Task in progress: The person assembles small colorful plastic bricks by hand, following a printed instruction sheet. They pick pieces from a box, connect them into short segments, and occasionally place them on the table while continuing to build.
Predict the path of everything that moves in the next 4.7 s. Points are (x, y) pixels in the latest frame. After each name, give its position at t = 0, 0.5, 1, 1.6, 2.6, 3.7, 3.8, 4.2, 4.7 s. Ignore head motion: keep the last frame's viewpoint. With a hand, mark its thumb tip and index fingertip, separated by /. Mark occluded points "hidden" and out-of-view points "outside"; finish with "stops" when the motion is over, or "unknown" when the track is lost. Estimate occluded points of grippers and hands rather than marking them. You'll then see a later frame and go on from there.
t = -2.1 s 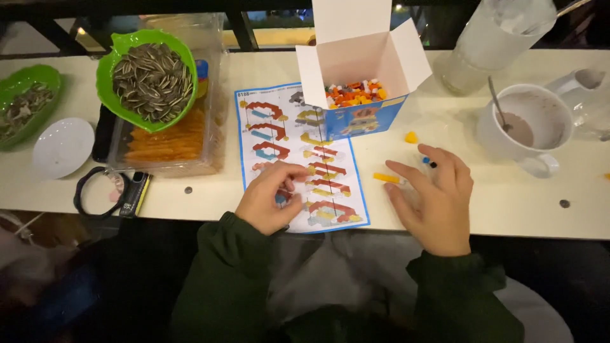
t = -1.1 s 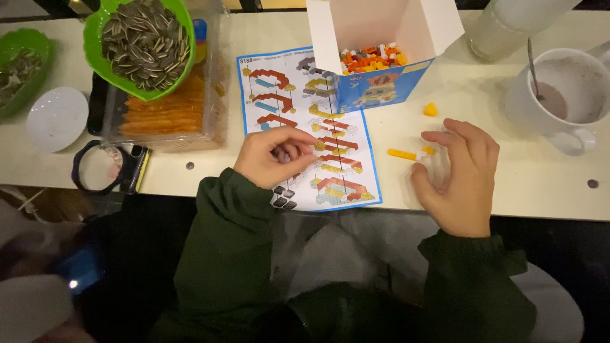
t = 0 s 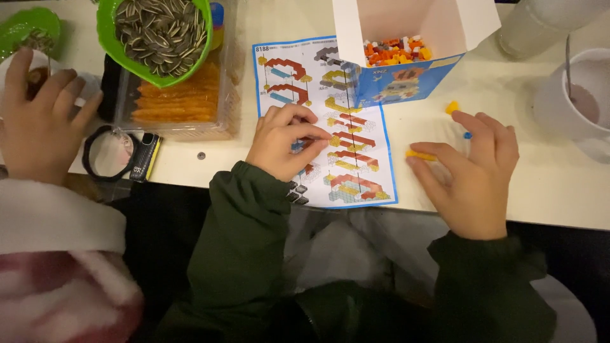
left hand: (326, 142)/(328, 140) (340, 164)/(333, 125) (329, 155)/(334, 128) (328, 154)/(334, 130) (339, 162)/(334, 129) (396, 158)/(391, 140) (403, 159)/(395, 141) (399, 152)/(394, 145) (396, 159)/(398, 153)
right hand: (414, 154)/(416, 149) (415, 148)/(421, 145) (414, 147)/(421, 144) (418, 144)/(419, 140) (466, 136)/(450, 125) (421, 148)/(426, 143) (417, 150)/(423, 145) (409, 149)/(415, 145) (411, 157)/(416, 153)

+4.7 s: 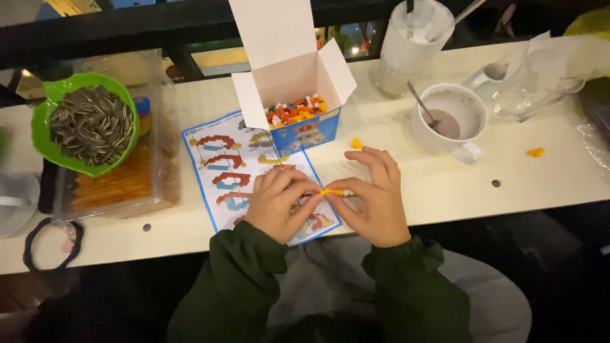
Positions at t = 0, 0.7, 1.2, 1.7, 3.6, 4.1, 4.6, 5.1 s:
long yellow brick with white end: (335, 191) (334, 178) (333, 177) (332, 177) (332, 177) (332, 177) (338, 176) (342, 176)
tiny yellow brick: (323, 192) (303, 224) (238, 183) hidden hidden hidden hidden hidden
left hand: (319, 197)/(319, 191) (301, 228)/(298, 223) (237, 190)/(231, 183) (240, 194)/(240, 187) outside/(490, 328) (343, 203)/(342, 176) (345, 183)/(347, 172) (345, 180)/(342, 175)
right hand: (329, 193)/(331, 189) (335, 183)/(336, 176) (335, 182)/(334, 172) (370, 169)/(361, 158) (380, 171)/(367, 158) (381, 163)/(376, 159) stops

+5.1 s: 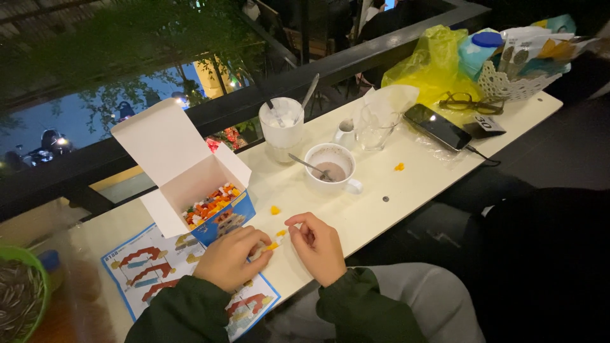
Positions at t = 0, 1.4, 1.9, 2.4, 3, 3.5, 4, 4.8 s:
left hand: (270, 252)/(267, 248) (266, 252)/(262, 245) (271, 251)/(270, 244) (270, 249)/(269, 243) (270, 249)/(268, 243) (270, 246)/(272, 242) (268, 245)/(270, 240) (272, 245)/(274, 235)
right hand: (292, 228)/(287, 228) (276, 248)/(273, 227) (276, 247)/(275, 235) (279, 246)/(276, 233) (285, 247)/(279, 233) (284, 244)/(284, 230) (284, 241)/(285, 229) (281, 244)/(280, 228)

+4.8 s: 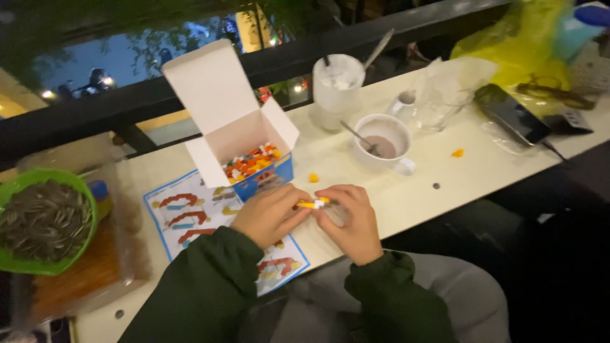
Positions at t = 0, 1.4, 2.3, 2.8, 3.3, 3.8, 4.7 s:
long yellow brick with white end: (306, 205) (306, 215) (308, 219) (308, 219) (301, 237) (297, 232) (295, 230)
small yellow brick: (324, 200) (320, 207) (316, 209) (318, 210) (316, 224) (308, 222) hidden
left hand: (307, 212)/(310, 203) (232, 245)/(232, 236) (258, 261)/(246, 242) (257, 267)/(255, 255) (264, 269)/(253, 252) (230, 255)/(225, 231) (225, 259)/(229, 232)
right hand: (315, 213)/(317, 196) (316, 220)/(315, 200) (318, 222)/(313, 203) (319, 221)/(313, 204) (312, 232)/(312, 217) (310, 233)/(304, 217) (297, 192)/(288, 166)

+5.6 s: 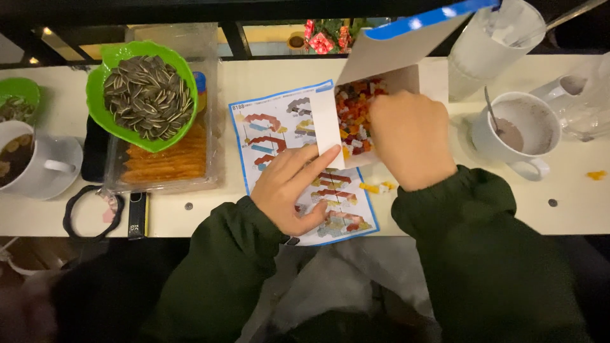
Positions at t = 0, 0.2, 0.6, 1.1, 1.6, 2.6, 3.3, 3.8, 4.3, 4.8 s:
open blue cardboard box of bricks: (374, 119) (371, 121) (369, 107) stops
yellow brick strip: hidden hidden (398, 144) (354, 184) (377, 180) (379, 178) (379, 179) (378, 179) (378, 181) (382, 183)
left hand: (322, 201)/(334, 151) (323, 200)/(333, 148) (306, 173)/(310, 117) (343, 184)/(351, 165) (355, 186)/(364, 172) (367, 182)/(373, 162) (367, 182)/(373, 167) stops
right hand: (391, 123)/(387, 136) (389, 126)/(384, 135) (395, 151)/(394, 140) (356, 186)/(352, 175) (377, 180)/(378, 175) (384, 179)/(386, 174) (384, 180)/(387, 175) (383, 179)/(385, 175) (382, 179)/(383, 178) (382, 179)/(383, 180)

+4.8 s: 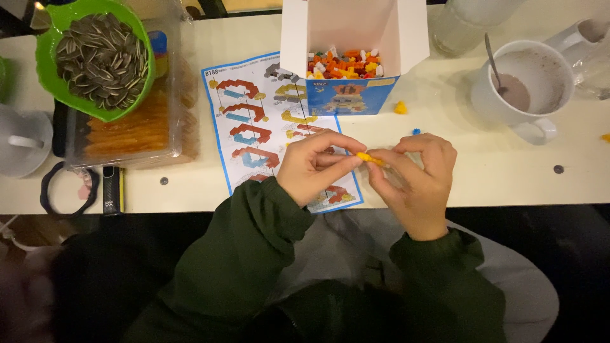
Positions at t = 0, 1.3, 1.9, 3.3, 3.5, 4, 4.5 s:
open blue cardboard box of bricks: (350, 67) (350, 67) (350, 67) (350, 67) (350, 67) (350, 67) (363, 65)
left hand: (359, 161)/(363, 143) (364, 227)/(363, 203) (357, 251)/(357, 221) (320, 236)/(309, 180) (319, 232)/(307, 182) (296, 172)/(292, 138) (336, 102)/(326, 104)
right hand: (373, 155)/(373, 155) (374, 156)/(379, 153) (366, 172)/(375, 142) (372, 168)/(378, 154) (372, 169)/(377, 149) (375, 166)/(378, 158) (388, 155)/(388, 154)

